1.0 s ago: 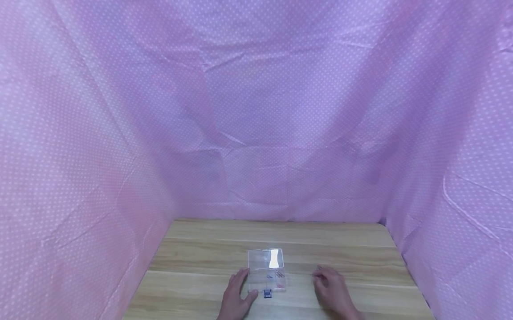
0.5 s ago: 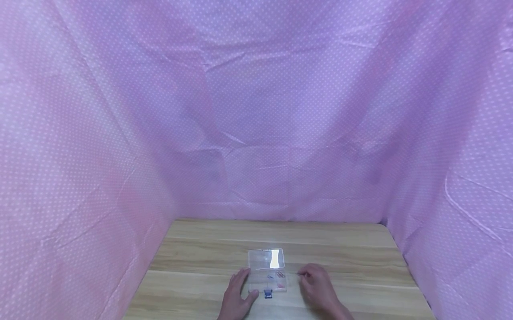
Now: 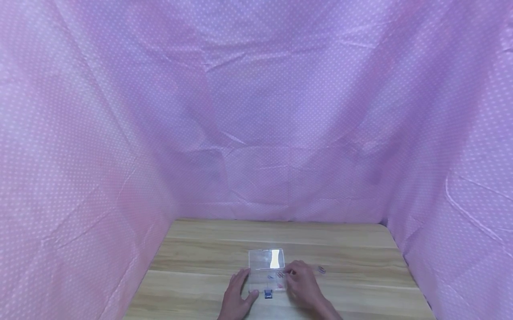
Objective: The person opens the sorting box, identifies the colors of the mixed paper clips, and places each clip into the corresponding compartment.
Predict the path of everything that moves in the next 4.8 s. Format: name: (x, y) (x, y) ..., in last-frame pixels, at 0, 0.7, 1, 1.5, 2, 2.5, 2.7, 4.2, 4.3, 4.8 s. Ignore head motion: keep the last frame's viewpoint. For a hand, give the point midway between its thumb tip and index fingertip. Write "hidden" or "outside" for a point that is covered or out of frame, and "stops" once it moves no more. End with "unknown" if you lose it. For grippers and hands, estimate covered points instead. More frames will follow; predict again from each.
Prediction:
blue paper clip: (283, 271) (273, 271) stops
right hand: (284, 279) (273, 277) (271, 276) (270, 276) (274, 279) (284, 276) (291, 276) (315, 299) stops

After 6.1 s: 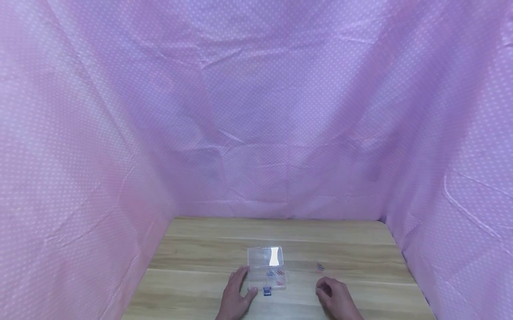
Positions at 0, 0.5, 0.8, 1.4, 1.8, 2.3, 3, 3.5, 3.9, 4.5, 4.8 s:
green paper clip: (317, 288) (311, 283) (301, 281) (281, 272) (274, 270) (267, 268) (261, 271) stops
right hand: (316, 294) (309, 290) (300, 285) (283, 280) (275, 277) (267, 272) (261, 273) (261, 270) (268, 271) (285, 272) (296, 271)

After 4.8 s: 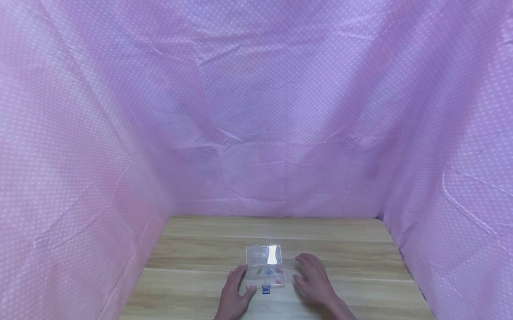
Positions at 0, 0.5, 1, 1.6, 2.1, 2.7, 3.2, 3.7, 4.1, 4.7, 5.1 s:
red paper clip: (318, 264) (318, 264) (318, 264) (319, 263) (318, 262) (318, 261) (316, 262) (306, 264) (294, 266) (281, 265) (278, 266)
right hand: (295, 269) (314, 265) (318, 263) (317, 266) (318, 267) (319, 266) (317, 266) (305, 269) (294, 270) (280, 270) (276, 269)

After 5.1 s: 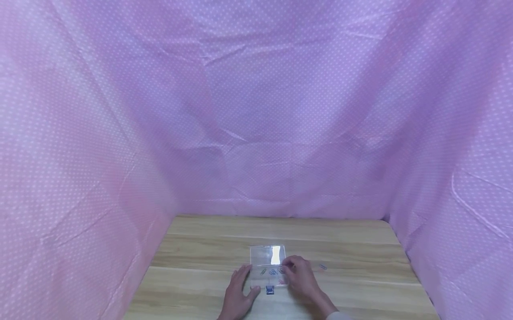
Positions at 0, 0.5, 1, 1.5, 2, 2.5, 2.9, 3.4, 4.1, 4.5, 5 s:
blue paper clip: (323, 267) (323, 267) (323, 267) (323, 267) (323, 267) (323, 267) (323, 267) (323, 266) (322, 267) (320, 266) (312, 264)
right hand: (280, 270) (280, 267) (281, 267) (291, 266) (306, 269) (322, 268) (323, 269) (321, 271) (322, 271) (322, 269) (311, 268)

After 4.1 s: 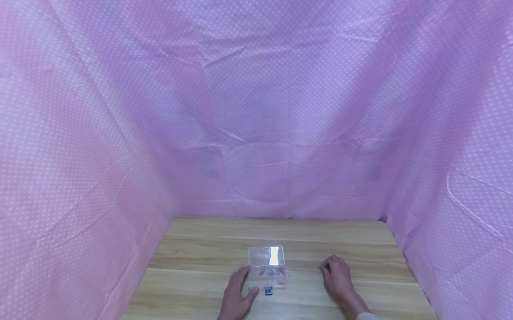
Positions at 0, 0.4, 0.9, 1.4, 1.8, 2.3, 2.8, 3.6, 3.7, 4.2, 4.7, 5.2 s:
blue paper clip: (320, 267) (318, 266) (310, 264) (292, 266) (280, 266) (274, 268) (272, 269) stops
right hand: (320, 271) (320, 269) (309, 268) (291, 270) (279, 271) (274, 273) (270, 273) (269, 270) (269, 270) (273, 269) (283, 270) (304, 271)

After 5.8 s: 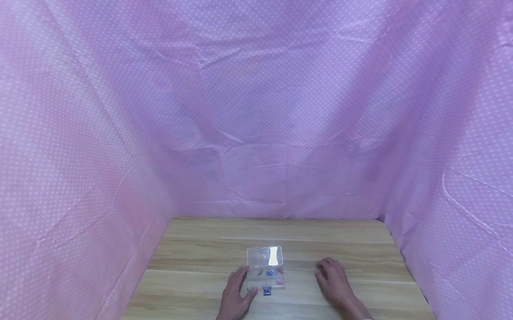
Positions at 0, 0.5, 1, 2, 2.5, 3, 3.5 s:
pink paper clip: (318, 272) (318, 272) (317, 270) (312, 270) (296, 273) (280, 275) (278, 276)
right hand: (315, 272) (316, 273) (316, 274) (312, 272) (296, 280) (279, 282) (278, 282)

